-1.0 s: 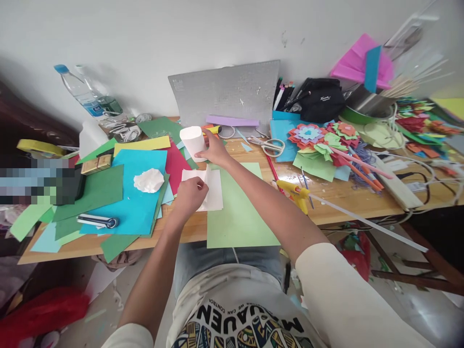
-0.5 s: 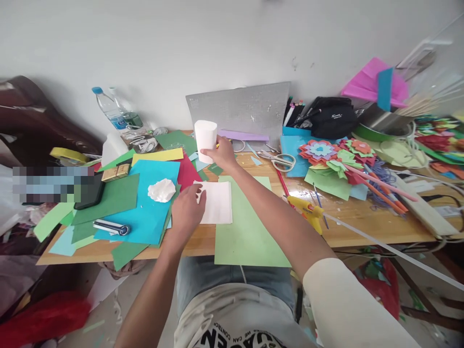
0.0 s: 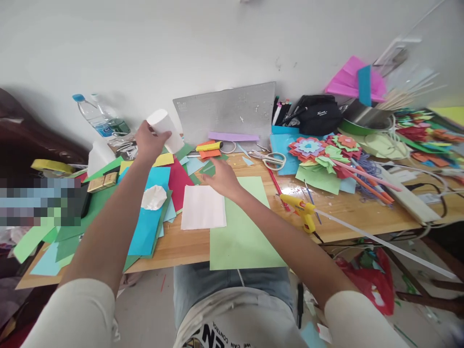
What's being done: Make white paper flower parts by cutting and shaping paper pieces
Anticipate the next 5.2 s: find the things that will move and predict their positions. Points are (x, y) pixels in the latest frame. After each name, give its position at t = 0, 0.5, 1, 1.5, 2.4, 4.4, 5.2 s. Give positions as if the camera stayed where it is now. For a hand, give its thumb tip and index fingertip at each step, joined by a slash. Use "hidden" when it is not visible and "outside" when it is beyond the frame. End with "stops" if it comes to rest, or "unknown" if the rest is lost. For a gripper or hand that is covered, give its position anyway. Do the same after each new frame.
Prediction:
white tissue paper stack: (204, 207) (204, 207) (204, 207) (204, 207) (206, 207) (196, 206) (217, 198)
left hand: (170, 136)/(158, 129) (169, 135)/(158, 129) (175, 135)/(160, 132) (174, 152)/(165, 139) (188, 208)/(187, 201) (188, 199)/(192, 197) (208, 192)/(211, 194)
right hand: (202, 175)/(206, 162) (230, 212)/(232, 204) (230, 211)/(231, 205) (230, 200)/(225, 201) (223, 202)/(224, 203) (204, 198)/(197, 194) (242, 182)/(234, 188)

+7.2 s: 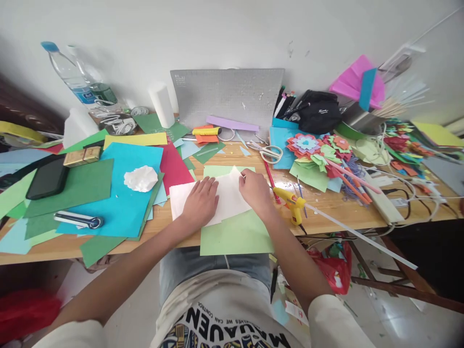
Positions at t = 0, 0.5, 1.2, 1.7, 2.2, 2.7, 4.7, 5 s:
white tissue paper stack: (212, 197) (213, 199) (193, 201) (193, 206) (193, 206) (193, 206) (217, 188) (230, 183)
white tissue paper piece: hidden hidden (240, 193) (259, 194) (204, 202) (199, 205) hidden hidden
left hand: (217, 193)/(219, 181) (218, 202)/(214, 183) (218, 202)/(218, 183) (218, 199)/(215, 180) (161, 209)/(164, 202) (160, 211)/(169, 202) (202, 182)/(202, 176) (224, 181)/(221, 179)
right hand: (242, 177)/(241, 177) (245, 178)/(246, 180) (254, 183)/(253, 192) (268, 182)/(268, 193) (216, 186)/(215, 187) (217, 197)/(217, 186) (223, 192)/(223, 173) (235, 182)/(229, 176)

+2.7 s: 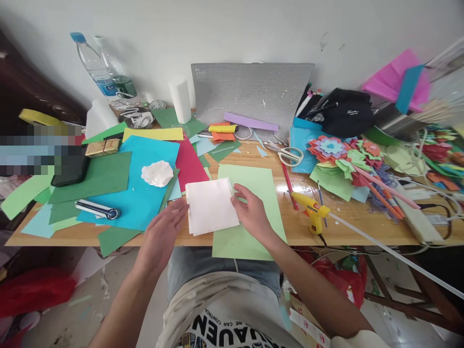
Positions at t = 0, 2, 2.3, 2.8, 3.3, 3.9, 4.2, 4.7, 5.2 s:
white tissue paper stack: (210, 208) (238, 189) (251, 185) (251, 184) (241, 189) stops
left hand: (177, 208)/(184, 200) (221, 181)/(220, 175) (243, 182)/(239, 179) (248, 185)/(244, 181) (238, 178)/(236, 176) stops
right hand: (233, 197)/(232, 186) (243, 194)/(241, 173) (257, 184)/(249, 177) (250, 194)/(247, 181) (252, 183)/(260, 172) (251, 180)/(256, 182) (253, 180)/(257, 185) (258, 179)/(257, 178) (261, 179)/(259, 181)

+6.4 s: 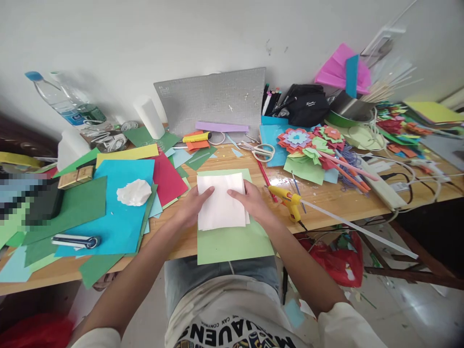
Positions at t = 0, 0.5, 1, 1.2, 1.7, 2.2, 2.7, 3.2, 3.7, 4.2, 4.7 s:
white tissue paper stack: (221, 200) (216, 194) (209, 186) (208, 186) (207, 187) (214, 186) (215, 192) stops
left hand: (216, 186)/(217, 185) (210, 190)/(209, 188) (203, 180)/(202, 178) (202, 182)/(202, 178) (202, 179)/(204, 177) (201, 174)/(209, 173) (197, 187)/(194, 178) (200, 203)/(199, 193) (199, 205)/(200, 198) (199, 206)/(200, 198) (202, 207)/(201, 199)
right hand: (227, 191)/(229, 185) (233, 191)/(236, 192) (235, 171)/(234, 169) (251, 152)/(249, 144) (254, 144)/(256, 142) (217, 178)/(220, 171) (237, 183)/(237, 179) (239, 189)/(235, 187) (237, 193)/(237, 196) (235, 193)/(235, 197) (235, 193)/(239, 192)

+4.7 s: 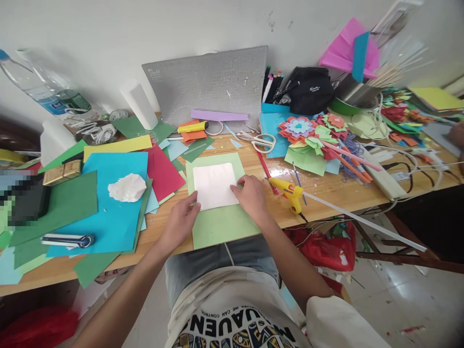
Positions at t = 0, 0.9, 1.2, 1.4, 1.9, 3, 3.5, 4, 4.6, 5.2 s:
white tissue paper stack: (215, 186) (218, 186) (217, 184) (216, 185) (215, 188) (203, 165) (198, 161) (193, 160) (196, 154) (199, 160)
white-handled scissors: (257, 139) (257, 139) (257, 139) (257, 139) (257, 139) (257, 139) (245, 135) (231, 128) (221, 207) (223, 198)
left hand: (200, 202)/(199, 193) (215, 179)/(207, 184) (218, 179)/(204, 177) (213, 179)/(203, 176) (211, 181)/(214, 172) (195, 165)/(198, 161) (190, 162)/(192, 157) (188, 162)/(189, 154) (187, 161)/(187, 148) (191, 168)/(189, 152)
right hand: (234, 186)/(238, 185) (231, 187)/(237, 184) (231, 187)/(237, 183) (232, 187)/(237, 184) (232, 180)/(241, 159) (256, 134)/(255, 131) (258, 137)/(256, 132) (241, 132)/(245, 131) (220, 214)/(218, 205) (219, 208)/(220, 190)

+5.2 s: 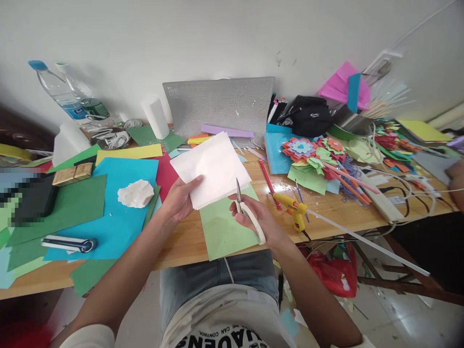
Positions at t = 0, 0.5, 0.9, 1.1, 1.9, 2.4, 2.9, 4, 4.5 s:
white tissue paper stack: (211, 170) (213, 174) (215, 176) (216, 177) (216, 178) (218, 180) (221, 183) (225, 188) (227, 190)
white-handled scissors: (244, 208) (247, 208) (251, 209) (250, 210) (248, 211) (249, 213) (252, 213) (250, 210) (252, 206)
left hand: (204, 177)/(201, 162) (207, 180)/(202, 165) (208, 181)/(205, 167) (209, 182)/(206, 168) (210, 183)/(208, 170) (212, 185)/(210, 173) (216, 188)/(214, 178) (221, 192)/(218, 181) (223, 195)/(221, 186)
right hand: (231, 218)/(230, 201) (235, 217)/(235, 204) (237, 219)/(237, 203) (236, 219)/(236, 204) (238, 220)/(236, 212) (239, 221)/(237, 217) (241, 222)/(241, 221) (239, 216)/(250, 229) (239, 213)/(246, 218)

